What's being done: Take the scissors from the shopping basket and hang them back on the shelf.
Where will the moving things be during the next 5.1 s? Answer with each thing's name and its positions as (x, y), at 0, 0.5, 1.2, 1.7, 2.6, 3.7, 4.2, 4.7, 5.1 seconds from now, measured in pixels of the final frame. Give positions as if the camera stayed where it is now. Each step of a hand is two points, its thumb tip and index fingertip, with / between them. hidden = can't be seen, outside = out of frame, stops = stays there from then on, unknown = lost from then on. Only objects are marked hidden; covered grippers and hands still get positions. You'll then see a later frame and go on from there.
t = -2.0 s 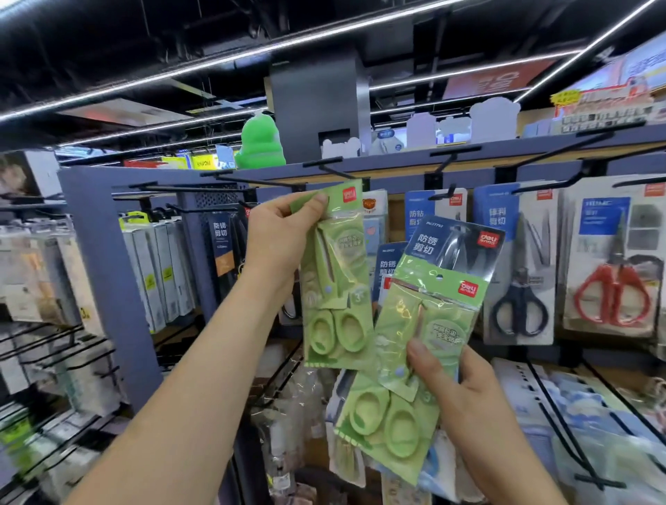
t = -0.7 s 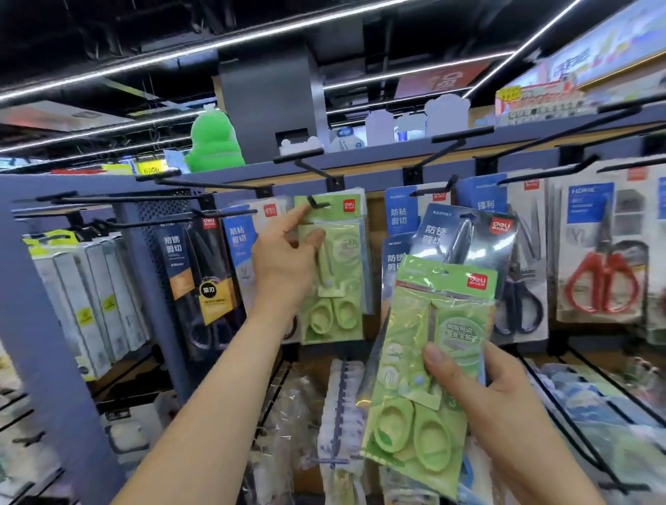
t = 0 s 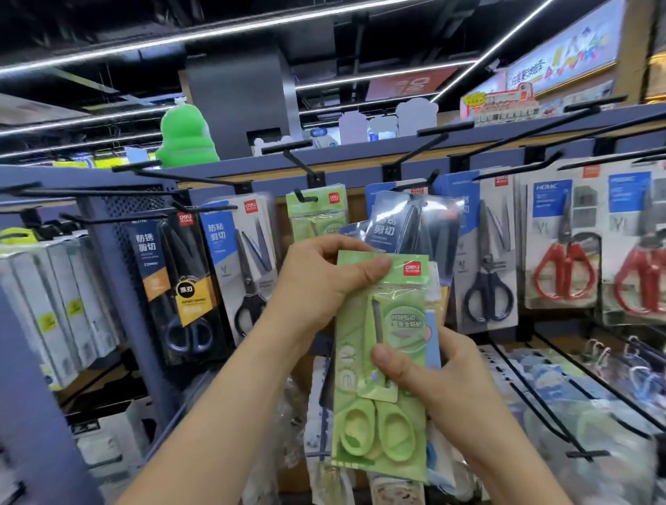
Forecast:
green kids' scissors pack: (382, 364) (336, 316) (314, 291) (313, 269) (317, 225) hidden hidden hidden hidden
blue kids' scissors pack with bear logo: (435, 359) (392, 309) (372, 339) (400, 337) (398, 354) (311, 282) (318, 280) (315, 256) (320, 250)
black and yellow scissors pack: (411, 234) (393, 217) (388, 222) (425, 229) (429, 234) (360, 303) (364, 303) (401, 313) (407, 329)
black and yellow scissors pack: hidden hidden hidden hidden hidden hidden hidden (356, 247) (385, 267)
left hand: (395, 263)/(377, 250) (314, 202)/(316, 202) (295, 199)/(284, 178) (295, 236)/(292, 193) (407, 264)/(399, 253) (296, 182)/(304, 189) (312, 245)/(298, 201) (310, 225)/(301, 198) (378, 254)/(362, 252)
right hand: (378, 354)/(370, 332) (382, 291)/(343, 293) (351, 294)/(332, 294) (404, 284)/(388, 316) (405, 317)/(383, 332) (345, 317)/(323, 345) (345, 305)/(335, 338) (399, 337)/(435, 253) (410, 364)/(437, 278)

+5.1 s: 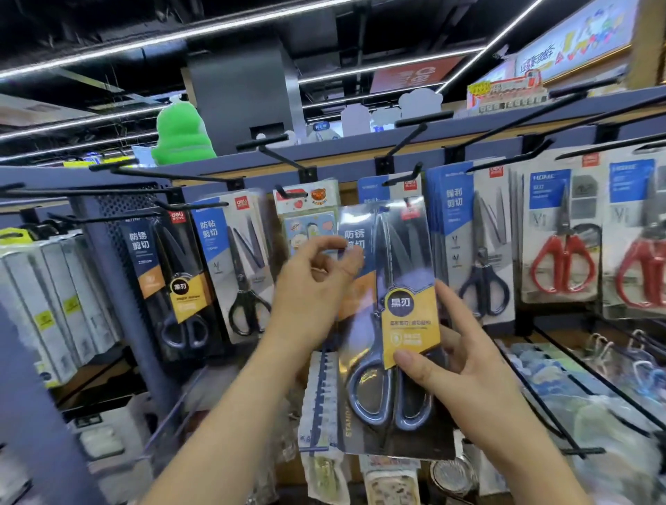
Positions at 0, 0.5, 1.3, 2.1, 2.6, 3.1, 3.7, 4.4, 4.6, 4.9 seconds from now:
black and yellow scissors pack: (393, 325) (376, 361) (179, 363) (96, 330) (110, 312) (167, 281) (128, 234) (128, 234) (128, 234) hidden
black and yellow scissors pack: (370, 264) (416, 294) (258, 398) (100, 389) (127, 380) (179, 338) (74, 315) (108, 307) (113, 306) (153, 282)
left hand: (365, 249)/(350, 247) (328, 304)/(325, 274) (124, 322)/(102, 306) (32, 204)/(35, 206) (143, 302)/(101, 262) (179, 288)/(126, 246) (45, 229)/(58, 227) (95, 265)/(58, 225) (102, 273)/(86, 233) (136, 264)/(122, 225)
right hand: (394, 360)/(425, 273) (394, 339)/(392, 332) (215, 402)/(212, 390) (110, 359)/(99, 364) (125, 344)/(124, 355) (212, 319)/(226, 269) (134, 352)/(136, 312) (154, 321)/(138, 311) (164, 342)/(146, 328) (215, 348)/(207, 332)

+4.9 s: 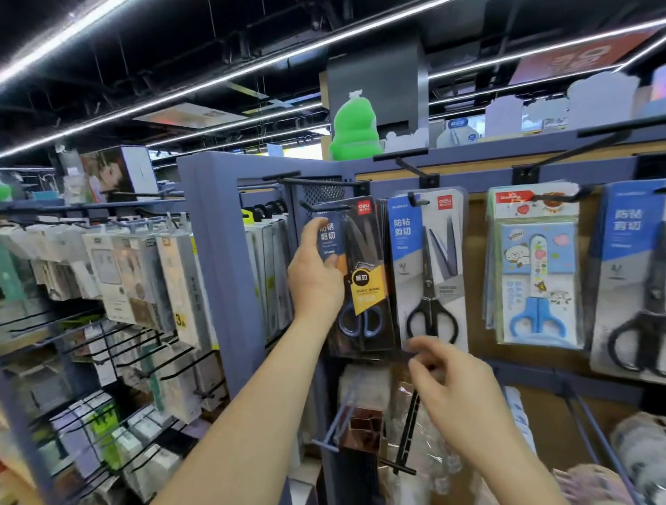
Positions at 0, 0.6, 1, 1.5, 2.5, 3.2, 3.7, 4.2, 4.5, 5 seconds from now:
left hand: (331, 254)/(328, 216) (479, 415)/(488, 405) outside unknown
right hand: (410, 357)/(399, 338) outside/(601, 483) unknown

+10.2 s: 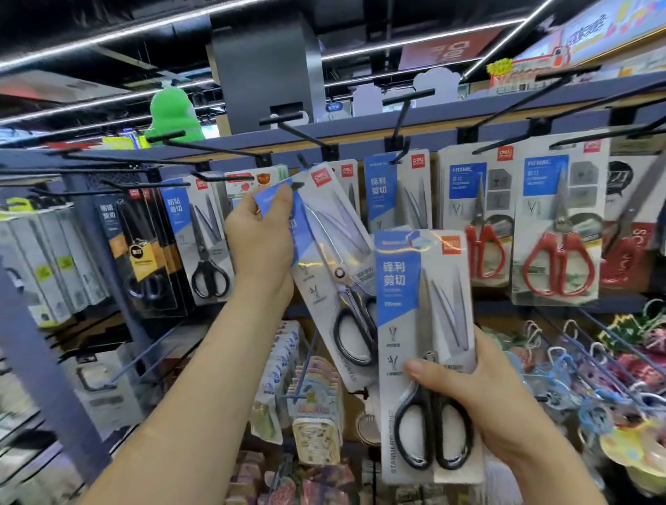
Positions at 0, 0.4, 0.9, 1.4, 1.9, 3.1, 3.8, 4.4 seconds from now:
black scissors in white and blue pack: (333, 273) (298, 264) (305, 247) (313, 248) (333, 232) hidden (357, 236) hidden
black scissors in white and blue pack: hidden (374, 304) (363, 292) (366, 280) (382, 267) (307, 261) (324, 237) (328, 185)
black scissors in white and blue pack: (427, 356) (440, 350) (423, 337) (422, 322) (433, 311) (394, 311) (406, 303) (384, 304)
light blue safety scissors in clear bag: hidden hidden hidden hidden hidden hidden (459, 241) (427, 231)
left hand: (283, 186)/(289, 195) (254, 160)/(257, 165) (286, 141)/(292, 149) (302, 166)/(306, 171) (314, 186)/(301, 174) (294, 153)/(302, 164) (303, 223)/(302, 182) (360, 201)/(359, 199)
right hand: (406, 372)/(409, 326) (420, 355)/(427, 319) (402, 342)/(411, 308) (401, 322)/(410, 294) (419, 311)/(420, 285) (371, 322)/(378, 290) (414, 290)/(420, 274) (399, 293)/(398, 270)

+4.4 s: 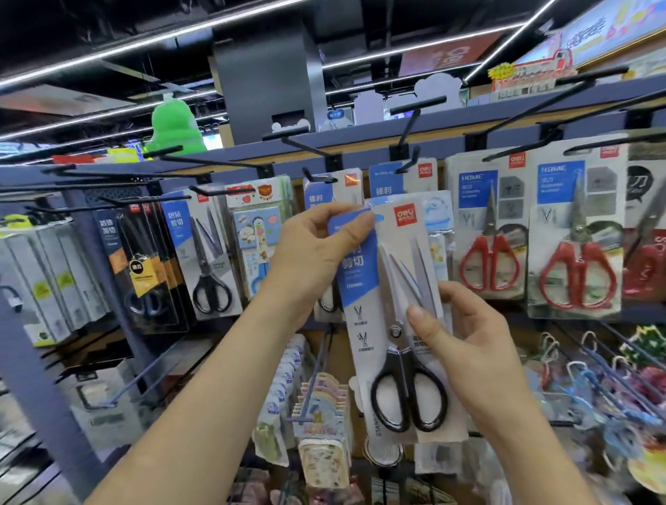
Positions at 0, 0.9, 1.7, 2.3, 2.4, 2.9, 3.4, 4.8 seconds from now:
black scissors in white and blue pack: (395, 325) (331, 278) (337, 250) (332, 250) stops
light blue safety scissors in clear bag: (439, 245) (384, 258) (431, 274) (347, 298) (326, 309) (195, 262) (193, 266) (274, 305)
left hand: (367, 215)/(366, 212) (300, 164)/(305, 165) (320, 225)/(317, 178) (308, 230)/(339, 234) (301, 238)/(310, 242) (191, 172)/(189, 174) (195, 185)/(202, 191) (465, 470)/(478, 473)
right hand: (410, 313)/(408, 286) (364, 315)/(352, 315) (428, 304)/(447, 251) (372, 336)/(369, 299) (354, 339)/(351, 301) (247, 299)/(239, 297) (236, 299)/(231, 303) outside

